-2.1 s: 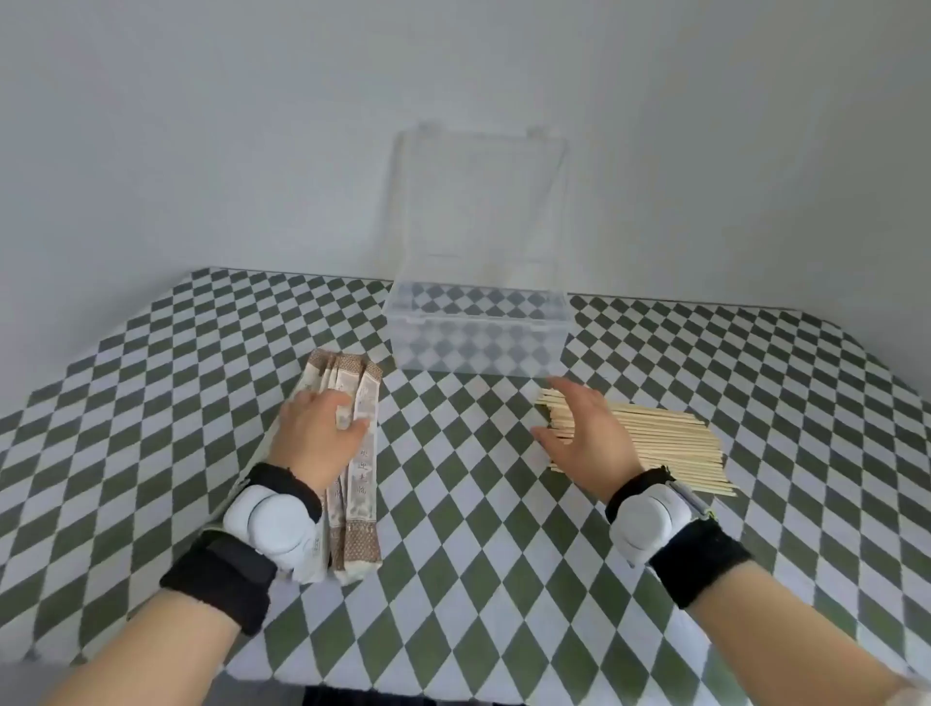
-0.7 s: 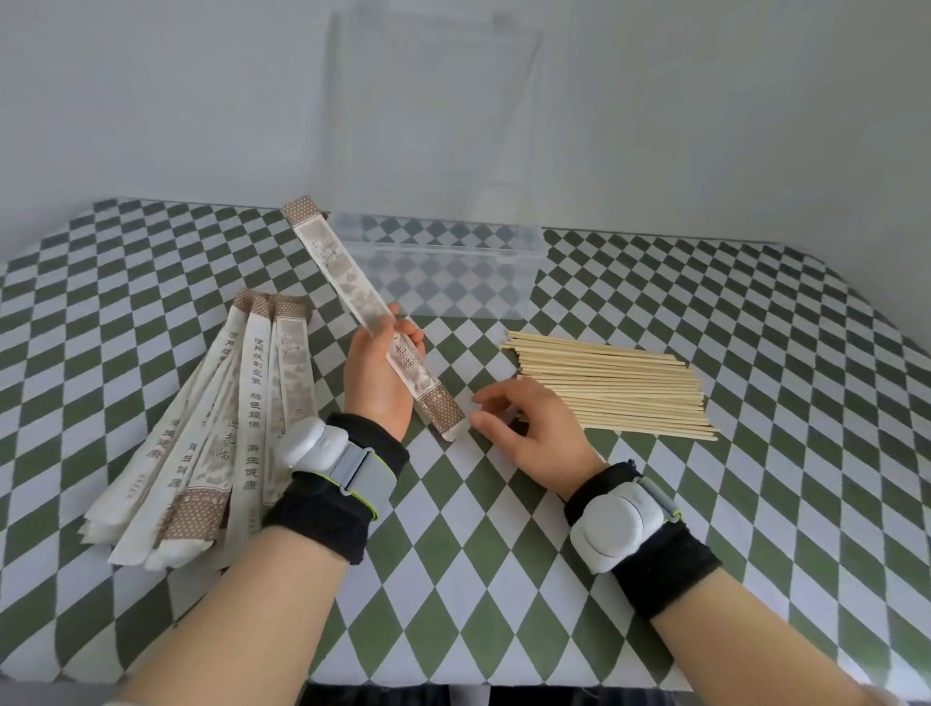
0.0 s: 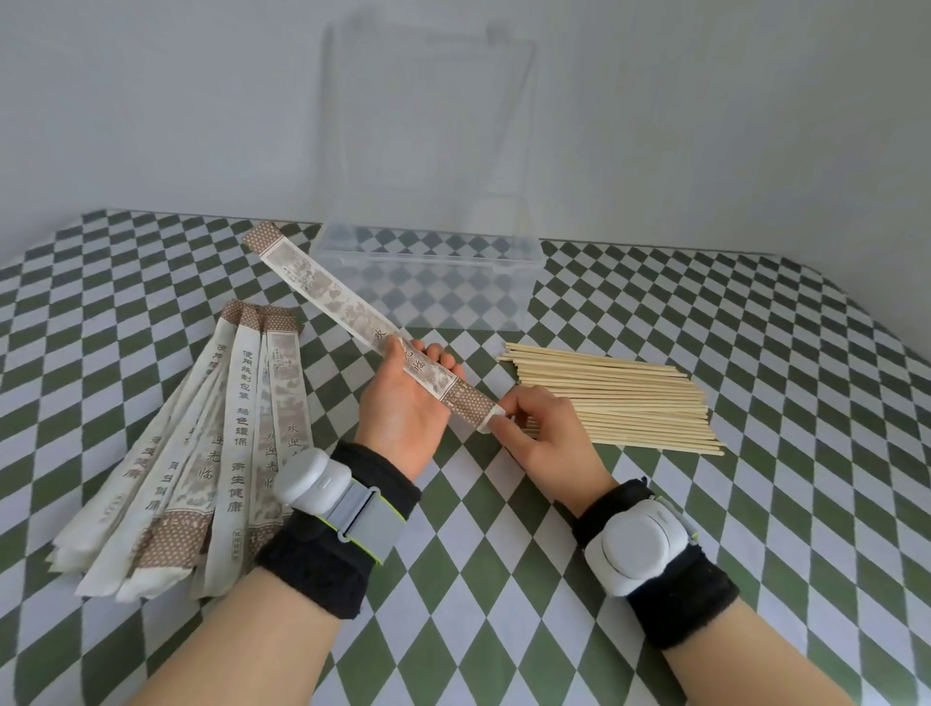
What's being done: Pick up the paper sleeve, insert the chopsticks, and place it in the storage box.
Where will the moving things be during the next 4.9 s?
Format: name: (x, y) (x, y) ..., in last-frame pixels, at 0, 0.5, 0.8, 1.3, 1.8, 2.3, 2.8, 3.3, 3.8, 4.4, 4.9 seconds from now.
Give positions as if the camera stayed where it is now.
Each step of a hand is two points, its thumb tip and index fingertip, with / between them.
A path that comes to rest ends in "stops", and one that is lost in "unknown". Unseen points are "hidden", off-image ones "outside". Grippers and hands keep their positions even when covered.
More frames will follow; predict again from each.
patterned paper chopstick sleeve: (375, 329) (385, 317) (364, 326) (353, 328) (338, 335) (347, 322) (347, 307) (371, 320) (383, 327) stops
pair of wooden chopsticks: hidden hidden hidden (614, 451) (569, 436) (565, 444) (560, 434) (539, 397) (491, 377) (465, 368) (446, 358)
left hand: (398, 332)/(423, 345) (422, 333)/(451, 345) (404, 335)/(428, 343) (395, 335)/(417, 341) (379, 337)/(402, 345) (385, 333)/(410, 342) (422, 333)/(434, 332) (459, 352)/(455, 341) (464, 357)/(465, 345) (462, 355)/(461, 345) (455, 350)/(454, 339)
right hand: (487, 414)/(486, 426) (484, 403)/(485, 418) (558, 410)/(548, 409) (583, 432)/(581, 431) (531, 416)/(531, 417) (527, 432)/(519, 428) (517, 419)/(503, 395) (545, 393)/(539, 370) (545, 395)/(533, 404) (548, 396)/(535, 405) (543, 385)/(532, 399)

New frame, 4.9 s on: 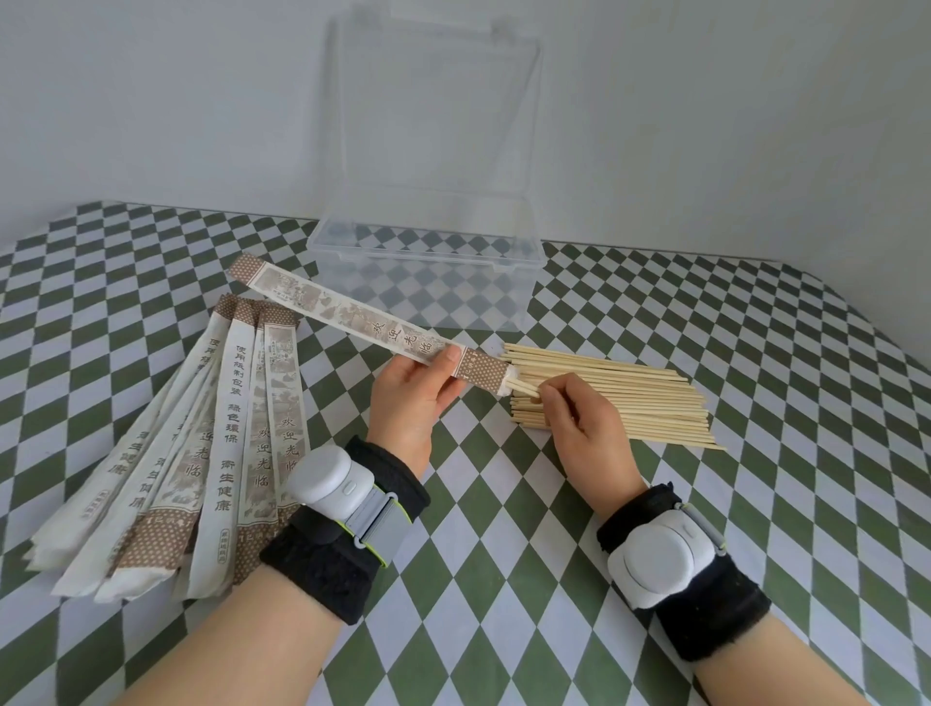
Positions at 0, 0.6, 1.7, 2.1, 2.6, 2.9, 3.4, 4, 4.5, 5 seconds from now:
patterned paper chopstick sleeve: (372, 325) (397, 322) (392, 312) (422, 206) (431, 249) (445, 276) stops
patterned paper chopstick sleeve: hidden hidden hidden hidden hidden hidden (288, 428) (305, 449) (327, 342) (381, 354)
left hand: (453, 348)/(452, 337) (468, 349)/(469, 345) (478, 356)/(476, 342) (451, 335)/(470, 341) (433, 335)/(464, 347) (430, 334)/(461, 347) (443, 333)/(458, 335) (328, 401)/(296, 394) (322, 299)/(327, 301) (385, 329)/(387, 319)
right hand: (543, 386)/(531, 400) (527, 391)/(519, 397) (525, 387)/(505, 385) (537, 273)/(532, 267) (492, 241)/(497, 245) (510, 218)/(503, 227) (525, 386)/(518, 380) (508, 408)/(499, 399) (495, 415)/(484, 403) (469, 448)/(465, 417)

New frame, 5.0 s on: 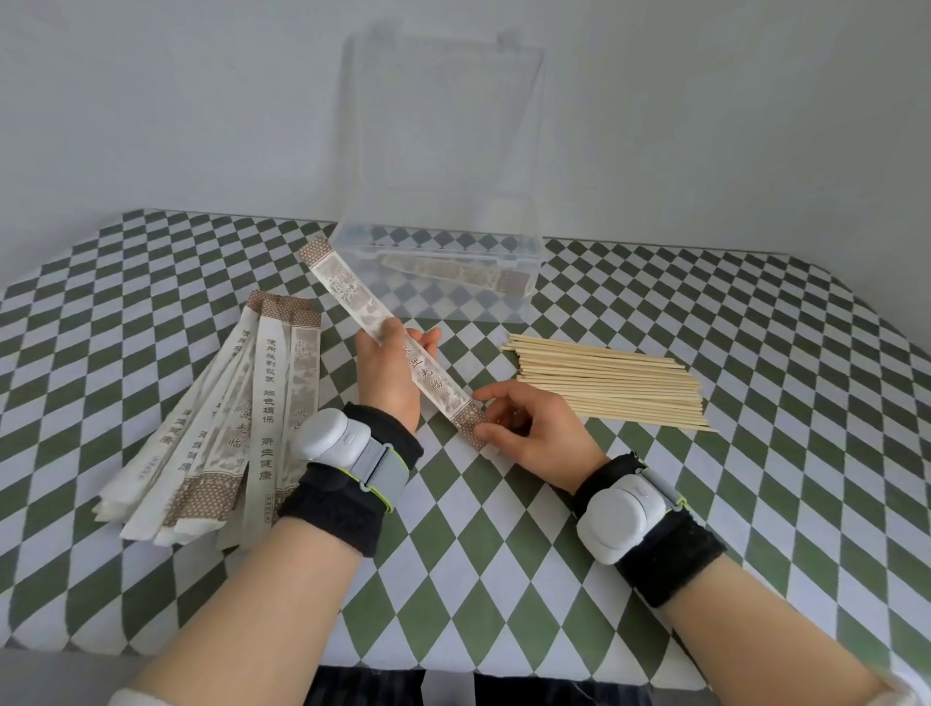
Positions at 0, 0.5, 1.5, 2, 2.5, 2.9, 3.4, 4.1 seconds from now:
patterned paper chopstick sleeve: (393, 339) (401, 330) (383, 315) (364, 331) (361, 332) (351, 337) (354, 337) (389, 324)
pair of wooden chopsticks: hidden hidden hidden (612, 416) (615, 423) (572, 417) (573, 430) (548, 408)
left hand: (398, 319)/(399, 311) (426, 336)/(443, 341) (432, 331)/(446, 340) (407, 336)/(419, 342) (407, 338)/(419, 340) (400, 344)/(413, 345) (403, 343)/(414, 342) (458, 356)/(460, 339)
right hand: (473, 427)/(470, 399) (482, 411)/(476, 388) (498, 392)/(485, 390) (583, 401)/(569, 398) (568, 408)/(572, 407) (531, 394)/(531, 398) (526, 413)/(518, 407) (507, 387)/(503, 354)

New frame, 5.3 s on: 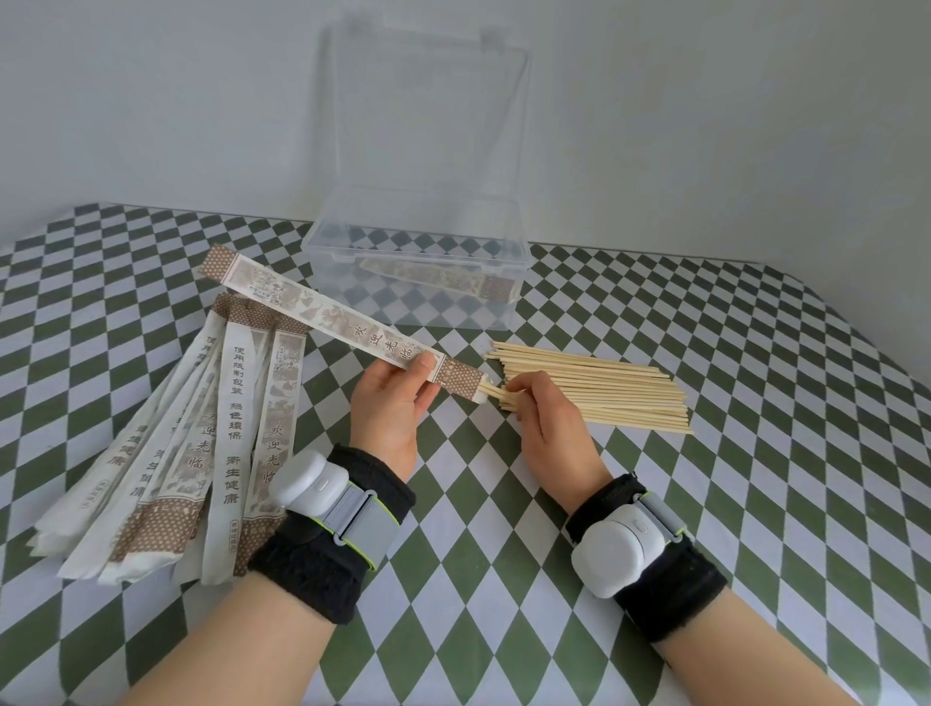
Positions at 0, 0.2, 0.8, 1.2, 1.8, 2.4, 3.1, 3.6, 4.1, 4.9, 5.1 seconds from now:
patterned paper chopstick sleeve: (346, 325) (350, 327) (356, 330) (358, 333) (383, 331) (378, 321) (448, 201) (436, 275) stops
left hand: (427, 354)/(422, 337) (429, 355)/(424, 339) (430, 354)/(427, 342) (422, 350)/(418, 337) (447, 354)/(446, 342) (452, 359)/(450, 342) (409, 345)/(428, 341) (391, 342)/(425, 339) (414, 346)/(429, 341) (295, 389)/(278, 364) (294, 390)/(274, 374)
right hand: (521, 390)/(505, 387) (516, 392)/(502, 385) (509, 395)/(500, 394) (512, 393)/(498, 390) (503, 393)/(498, 389) (497, 400)/(493, 385) (533, 235)/(532, 232) (487, 227)/(520, 281) (500, 337)/(493, 344) (484, 414)/(474, 413) (484, 413)/(474, 414)

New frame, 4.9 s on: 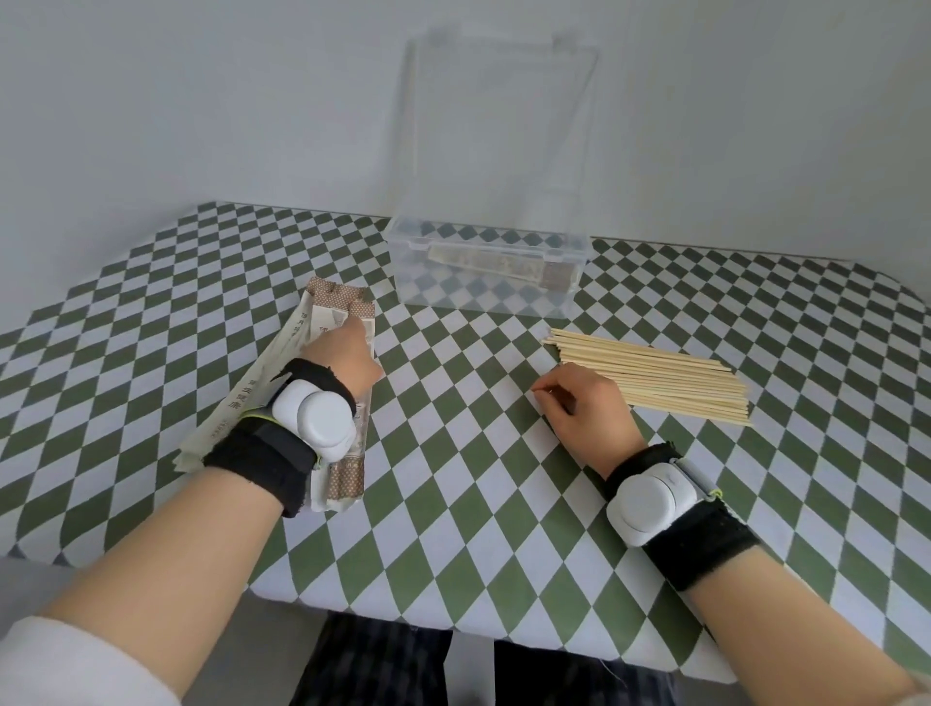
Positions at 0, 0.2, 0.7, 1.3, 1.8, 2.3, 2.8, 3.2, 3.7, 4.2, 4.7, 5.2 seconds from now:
patterned paper chopstick sleeve: (356, 403) (356, 402) (359, 376) (466, 348) (488, 328) (425, 327) (424, 327) (424, 324) (409, 314) (406, 313) (422, 303) (417, 294)
pair of wooden chopsticks: hidden hidden hidden hidden hidden hidden (647, 409) (646, 409) (610, 409) (616, 407) (589, 398) (540, 357)
left hand: (372, 360)/(358, 338) (371, 361)/(354, 347) (377, 337)/(365, 352) (447, 306)/(461, 304) (502, 330)/(521, 330) (467, 329)/(472, 324) (466, 328)/(464, 326) (466, 327)/(468, 325) (442, 319)/(456, 323) (444, 317)/(460, 320) (483, 321)/(478, 315) (492, 325)/(490, 318)
right hand: (539, 391)/(529, 390) (539, 390)/(530, 391) (537, 390)/(528, 391) (516, 399)/(510, 390) (532, 380)/(538, 363) (622, 387)/(616, 388) (614, 392)/(611, 392) (605, 387)/(606, 391) (564, 389)/(555, 384) (569, 390)/(561, 385) (552, 377)/(551, 334) (568, 367)/(579, 350)

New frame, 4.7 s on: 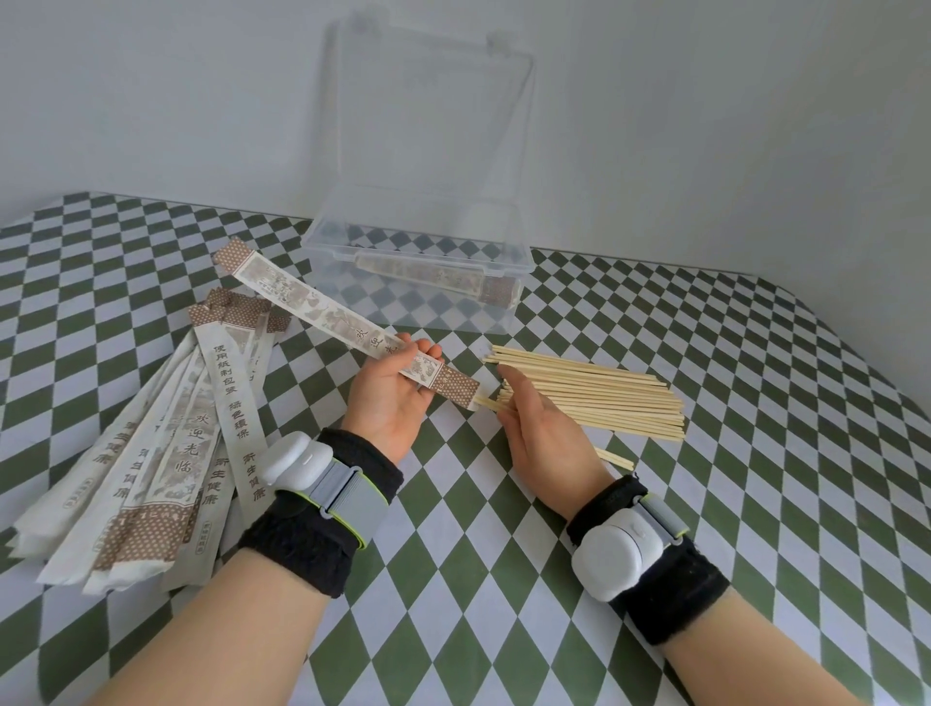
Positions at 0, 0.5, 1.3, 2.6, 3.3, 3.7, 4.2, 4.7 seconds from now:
patterned paper chopstick sleeve: (349, 328) (342, 316) (332, 309) (380, 297) (395, 292) (385, 280) (432, 198) (427, 271)
pair of wooden chopsticks: (535, 424) (484, 381) (449, 365) (429, 343) hidden hidden hidden hidden
left hand: (421, 342)/(415, 335) (430, 346)/(428, 338) (417, 337)/(417, 329) (445, 340)/(446, 334) (463, 349)/(466, 338) (465, 354)/(470, 340) (420, 331)/(436, 332) (407, 329)/(430, 333)
right hand: (496, 403)/(494, 355) (513, 392)/(523, 371) (525, 394)/(510, 387) (501, 399)/(488, 400) (497, 401)/(493, 398) (476, 381)/(473, 371) (521, 230)/(521, 230) (479, 231)/(516, 288)

